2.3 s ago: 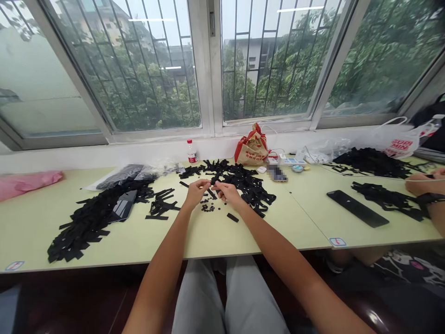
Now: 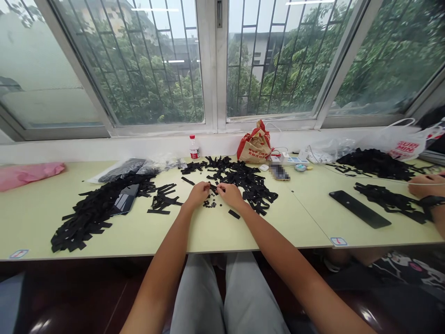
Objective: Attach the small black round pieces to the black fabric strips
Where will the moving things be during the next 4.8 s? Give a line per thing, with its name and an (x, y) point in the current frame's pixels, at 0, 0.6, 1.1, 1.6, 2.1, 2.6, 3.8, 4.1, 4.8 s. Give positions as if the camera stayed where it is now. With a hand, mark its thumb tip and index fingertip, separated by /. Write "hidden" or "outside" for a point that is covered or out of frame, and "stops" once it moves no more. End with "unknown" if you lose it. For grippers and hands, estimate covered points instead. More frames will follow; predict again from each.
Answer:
black fabric strip: (213, 188) (224, 183) (216, 185) (217, 185) (216, 185) (217, 184) (219, 185) (218, 186) (214, 186)
right hand: (219, 189)/(216, 192) (226, 181)/(223, 182) (220, 186)/(217, 190) (219, 186)/(216, 187) (220, 186)/(217, 188) (218, 185)/(217, 185) (220, 184)/(219, 185) (219, 185)/(217, 187) (217, 188)/(215, 188)

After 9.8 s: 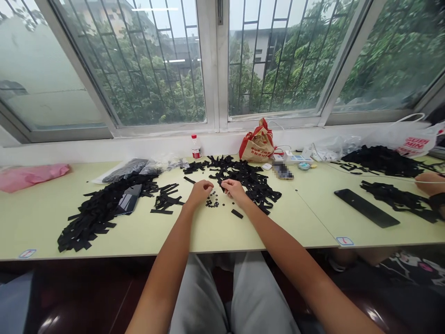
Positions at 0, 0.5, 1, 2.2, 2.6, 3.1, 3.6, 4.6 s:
black fabric strip: (221, 186) (221, 185) (219, 185) (218, 186) (218, 185) (217, 186) (218, 186) (234, 182)
left hand: (211, 188)/(214, 188) (214, 192)/(216, 193) (218, 184)/(218, 188) (218, 184)/(218, 186) (218, 184)/(217, 186) (217, 185)/(217, 186) (216, 185)/(213, 175) (215, 195)/(218, 194)
right hand: (221, 184)/(221, 186) (221, 185)/(221, 187) (220, 187)/(220, 190) (220, 187)/(218, 188) (219, 187)/(218, 188) (219, 187)/(217, 187) (218, 186)/(218, 188) (232, 176)/(234, 179)

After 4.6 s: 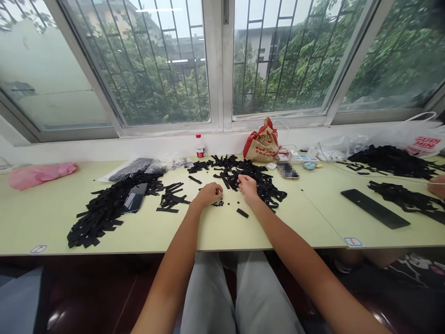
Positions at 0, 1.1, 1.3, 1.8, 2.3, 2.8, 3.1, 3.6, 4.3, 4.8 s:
black fabric strip: (238, 181) (231, 183) (224, 183) (220, 185) (228, 183) (228, 184) (222, 183) stops
left hand: (220, 194)/(223, 193) (210, 187)/(215, 184) (214, 186)/(218, 183) (222, 186)/(223, 181) (218, 191)/(213, 194) (222, 189)/(221, 192) (222, 183)/(221, 187) (224, 180)/(223, 187) (226, 183)/(223, 188) (222, 180)/(222, 187)
right hand: (237, 175)/(239, 178) (232, 181)/(232, 186) (225, 186)/(224, 185) (222, 187)/(221, 188) (230, 182)/(230, 181) (228, 182)/(227, 182) (225, 182)/(224, 183) stops

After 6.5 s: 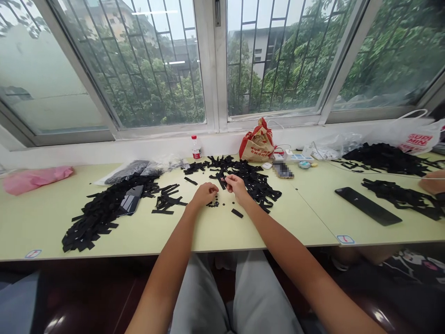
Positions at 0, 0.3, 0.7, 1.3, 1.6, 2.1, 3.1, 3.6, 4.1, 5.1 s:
black fabric strip: (224, 180) (223, 184) (223, 186) (220, 190) (216, 191) (215, 191) (234, 182) (228, 182) hidden hidden
black fabric strip: (191, 181) (191, 181) (191, 181) (191, 181) (191, 181) (191, 181) (191, 181) (192, 183) (211, 186) (221, 183)
left hand: (216, 192)/(219, 192) (215, 191)/(217, 192) (218, 196)/(219, 196) (218, 191)/(219, 194) (217, 191)/(217, 190) (215, 191)/(214, 193) (196, 189)/(199, 185) (199, 190)/(201, 182) (211, 187)/(211, 181) (213, 199)/(220, 196)
right hand: (225, 179)/(225, 182) (223, 182)/(224, 185) (223, 185)/(223, 188) (221, 188)/(222, 191) (219, 191)/(217, 194) (217, 192)/(215, 194) (232, 179)/(231, 182) (226, 182)/(225, 177) (214, 192)/(212, 183) (221, 183)/(220, 184)

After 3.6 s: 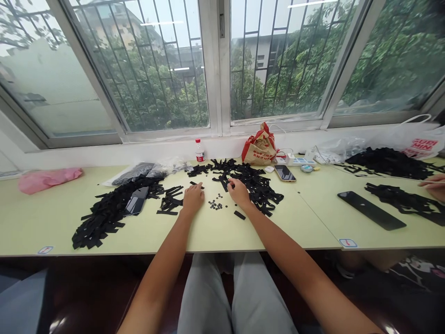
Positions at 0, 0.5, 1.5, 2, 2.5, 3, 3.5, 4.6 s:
black fabric strip: (197, 185) (215, 187) (225, 185) (223, 186) (222, 190) (220, 195) (219, 195) (224, 186)
left hand: (203, 191)/(205, 183) (214, 189)/(214, 183) (216, 201)/(223, 197) (221, 201)/(223, 202) (221, 199)/(222, 200) (219, 197)/(218, 199) (215, 195)/(216, 199) (215, 191)/(215, 194)
right hand: (230, 184)/(228, 179) (217, 193)/(215, 185) (225, 185)/(223, 186) (223, 188)/(223, 183) (226, 191)/(222, 187) (224, 195)/(221, 193) (223, 192)/(219, 192) (224, 182)/(224, 188)

